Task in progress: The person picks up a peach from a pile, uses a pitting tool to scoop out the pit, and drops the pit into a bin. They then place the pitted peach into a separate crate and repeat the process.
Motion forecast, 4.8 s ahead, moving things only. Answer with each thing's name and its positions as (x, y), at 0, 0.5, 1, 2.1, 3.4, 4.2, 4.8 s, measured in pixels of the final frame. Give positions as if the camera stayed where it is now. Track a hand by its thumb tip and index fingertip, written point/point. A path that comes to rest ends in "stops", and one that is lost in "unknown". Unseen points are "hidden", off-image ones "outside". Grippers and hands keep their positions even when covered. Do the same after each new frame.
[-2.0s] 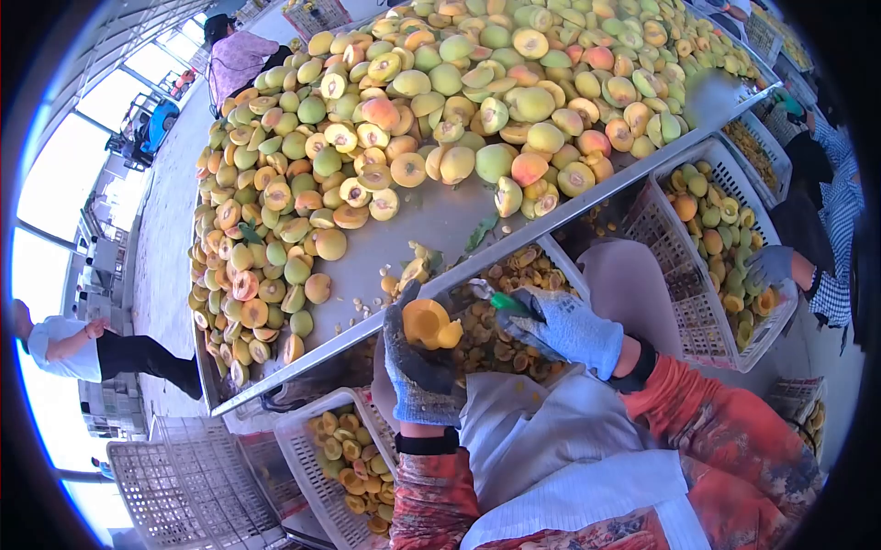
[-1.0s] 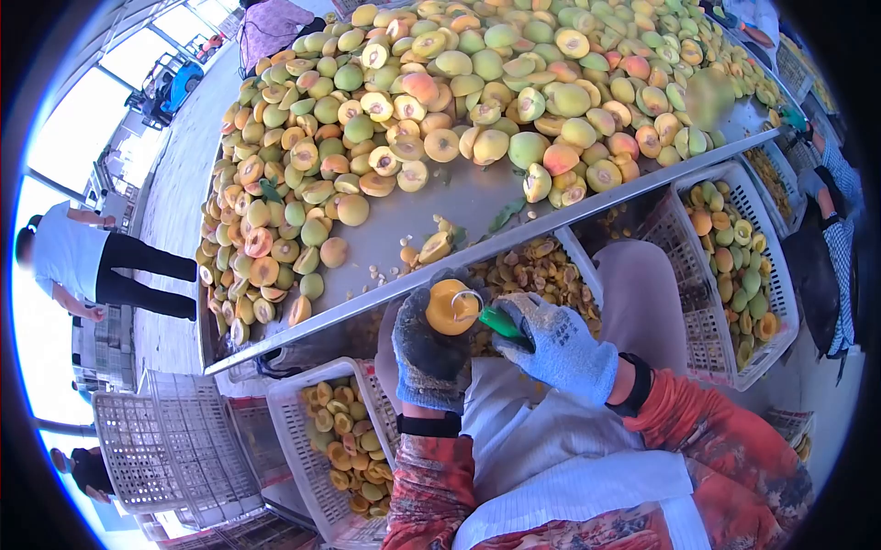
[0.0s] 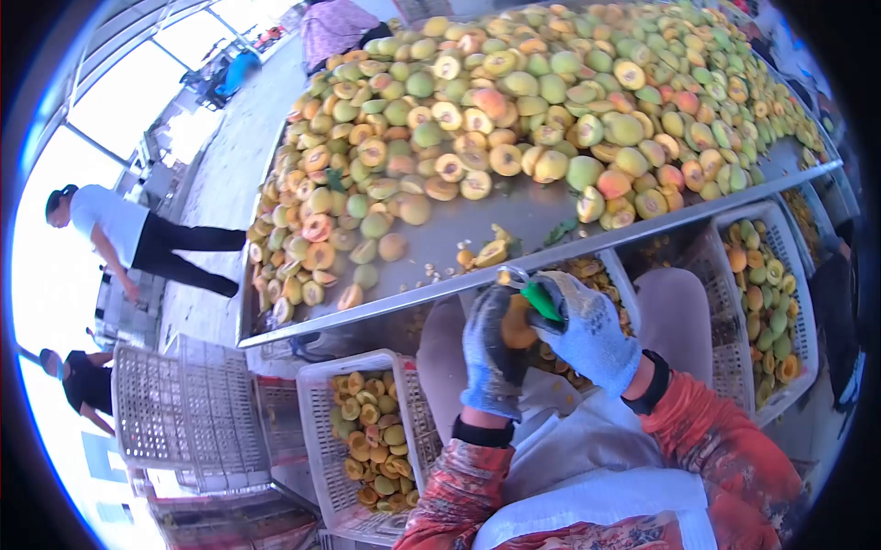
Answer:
green-handled pitting tool: (537, 296) (522, 300) (583, 291) (513, 295) (542, 355) (550, 342) (575, 304)
blushed yellow peach half: (392, 246) (392, 246) (392, 246) (443, 269) (515, 319) (534, 309) (550, 272)
left hand: (516, 313)/(506, 289) (479, 313)/(484, 296) (319, 427)/(307, 419) (409, 253)/(442, 242) (498, 317)/(497, 290) (520, 278)/(532, 277) (529, 234)/(543, 237)
right hand: (538, 318)/(539, 287) (517, 324)/(507, 294) (587, 321)/(587, 282) (521, 323)/(519, 286) (541, 381)/(544, 346) (560, 370)/(541, 359) (570, 339)/(548, 302)

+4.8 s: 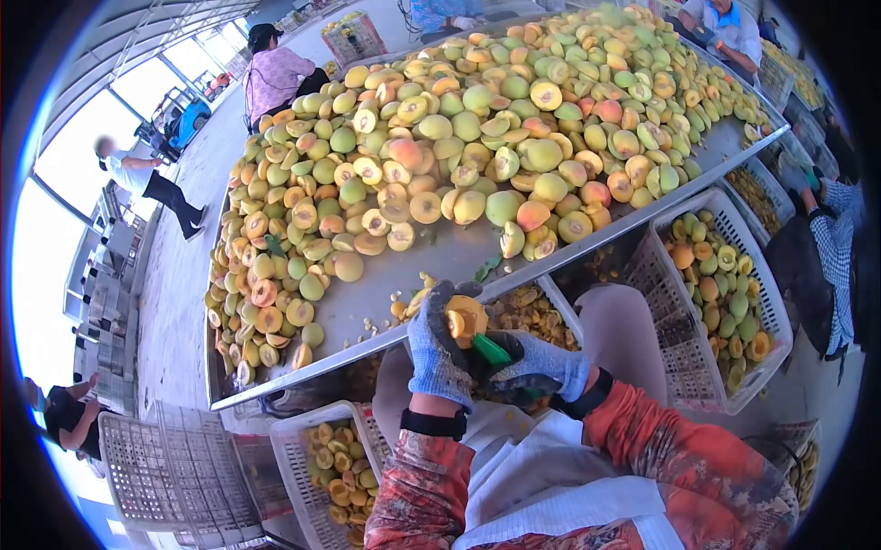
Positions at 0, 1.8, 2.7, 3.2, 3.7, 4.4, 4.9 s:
green-handled pitting tool: (489, 348) (484, 326) (457, 392) (496, 360) (490, 355) (441, 378) (447, 389)
blushed yellow peach half: (465, 319) (466, 359) (437, 363) (342, 431) hidden hidden hidden
orange-yellow peach half: (300, 356) (300, 356) (300, 356) (300, 356) (333, 362) (416, 371) (423, 378)
left hand: (437, 288)/(454, 286) (481, 362)/(464, 329) (406, 348)/(421, 330) (328, 409)/(323, 396) (314, 345)/(295, 338) (387, 366)/(400, 349) (399, 369)/(402, 347)
right hand: (485, 383)/(464, 349) (486, 351)/(486, 311) (476, 403)/(467, 376) (499, 379)/(494, 352) (492, 376)/(490, 342) (447, 400)/(455, 366) (447, 411)/(458, 389)

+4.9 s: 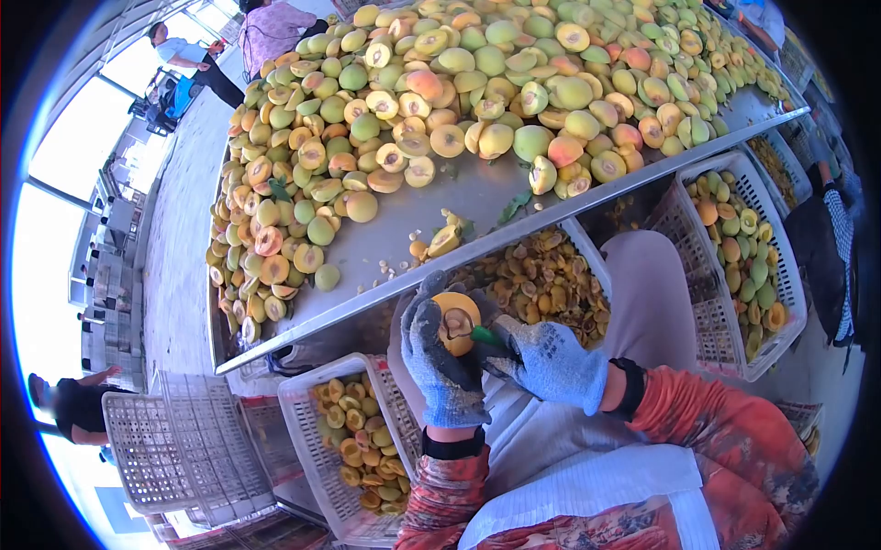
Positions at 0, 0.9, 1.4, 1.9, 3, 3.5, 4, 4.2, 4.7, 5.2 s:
green-handled pitting tool: (483, 334) (492, 337) (499, 337) (512, 331) (539, 290) (535, 276) (548, 281) (548, 277) (502, 325) (489, 335)
orange-yellow peach half: (454, 322) (467, 321) (470, 317) (487, 316) (494, 287) (496, 305) (441, 310) (446, 303) (448, 305) (457, 307)
left hand: (429, 311)/(431, 286) (444, 308)/(444, 291) (465, 311)/(431, 282) (472, 292)/(478, 281) (480, 291)/(472, 246) (473, 292)/(484, 265) (458, 297)/(432, 266) (471, 298)/(438, 271) (460, 290)/(435, 256) (401, 284)/(444, 256)
right hand: (485, 360)/(495, 335) (492, 355)/(501, 346) (494, 356)/(494, 364) (504, 347)/(511, 329) (529, 295)/(515, 280) (535, 310)/(525, 276) (549, 297)/(553, 268) (540, 297)/(546, 266) (498, 346)/(505, 322) (483, 359)/(492, 340)

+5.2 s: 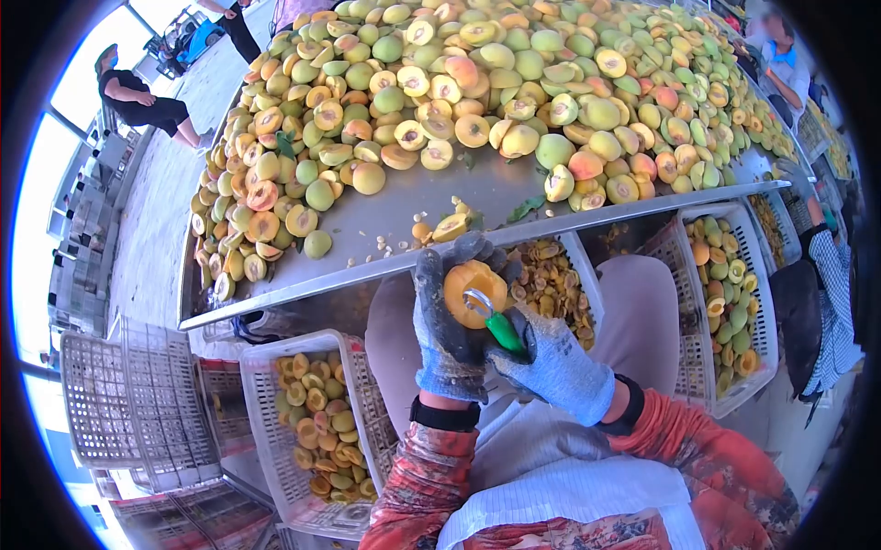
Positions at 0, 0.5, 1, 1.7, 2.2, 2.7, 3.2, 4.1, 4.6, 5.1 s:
green-handled pitting tool: (501, 327) (537, 335) (542, 297) (473, 297) (490, 337) (532, 382) (515, 339) (527, 349) (551, 293) (555, 279)
green-skinned peach half: (318, 243) (318, 243) (318, 243) (418, 270) (466, 314) (494, 324) (498, 302) (534, 310) (471, 270) (532, 284)
left hand: (421, 257)/(470, 238) (427, 265)/(466, 245) (281, 320)/(271, 313) (385, 244)/(418, 226) (449, 286)/(461, 267) (497, 311)/(467, 267) (479, 285)/(486, 268) (530, 278)/(535, 269) (466, 258)/(484, 247) (533, 287)/(533, 246)
right hand: (491, 351)/(503, 333) (543, 373)/(510, 352) (534, 322)/(538, 299) (483, 325)/(483, 283) (493, 352)/(490, 348) (531, 349)/(509, 403) (513, 364)/(524, 325) (539, 376)/(515, 360) (551, 318)/(555, 295) (551, 295)/(542, 265)

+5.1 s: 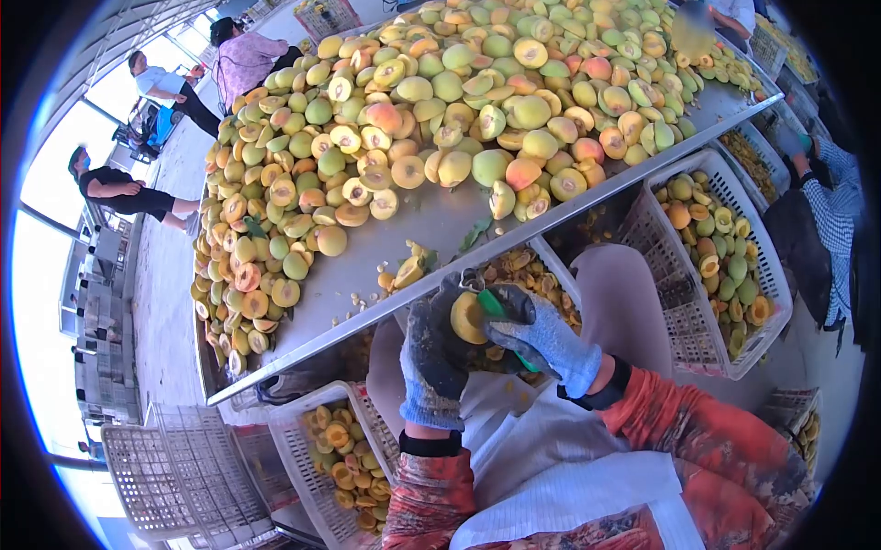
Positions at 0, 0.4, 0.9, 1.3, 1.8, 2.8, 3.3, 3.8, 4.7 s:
green-handled pitting tool: (493, 307) (489, 329) (473, 350) (472, 367) (485, 322) (509, 174) (489, 233) (512, 343) (468, 359)
green-skinned peach half: (469, 318) (443, 324) (446, 333) (447, 339) (425, 332) hidden hidden hidden hidden
red-blushed peach half: (523, 173) (523, 173) (523, 173) (523, 173) (523, 173) (496, 230) (478, 266) (395, 329) (441, 332)
left hand: (469, 322)/(458, 285) (430, 306)/(445, 291) (401, 304)/(427, 277) (405, 312)/(424, 297) (369, 307)/(400, 284) (451, 243)/(448, 230) (484, 281)/(451, 236) (373, 340)/(389, 315) (393, 331)/(420, 308)
right hand: (489, 325)/(479, 295) (489, 347)/(494, 307) (488, 369)/(483, 336) (486, 383)/(475, 353) (488, 347)/(485, 316) (516, 189)/(504, 156) (487, 268)/(472, 237) (517, 368)/(504, 329) (471, 377)/(489, 353)

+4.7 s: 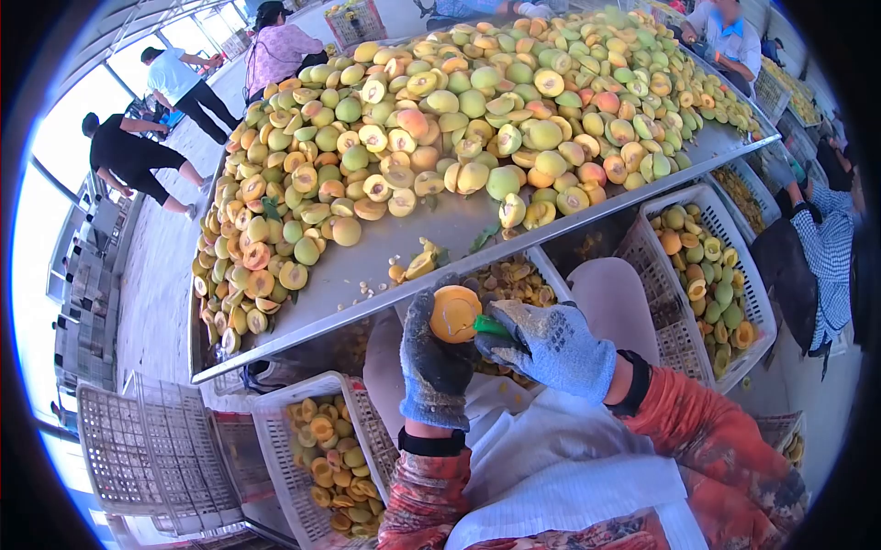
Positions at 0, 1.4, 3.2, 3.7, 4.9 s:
green-handled pitting tool: (487, 326) (503, 372) (506, 312) (502, 300) (494, 324)
red-blushed peach half: (454, 313) (469, 340) (398, 308) (406, 302) (458, 337)
left hand: (418, 297)/(443, 282) (483, 337)/(472, 324) (371, 309)/(397, 292) (369, 299)/(409, 284) (444, 356)/(429, 283)
right hand: (489, 341)/(505, 323) (514, 388)/(506, 354) (502, 329)/(512, 307) (501, 324)/(505, 301) (480, 366)/(481, 314)

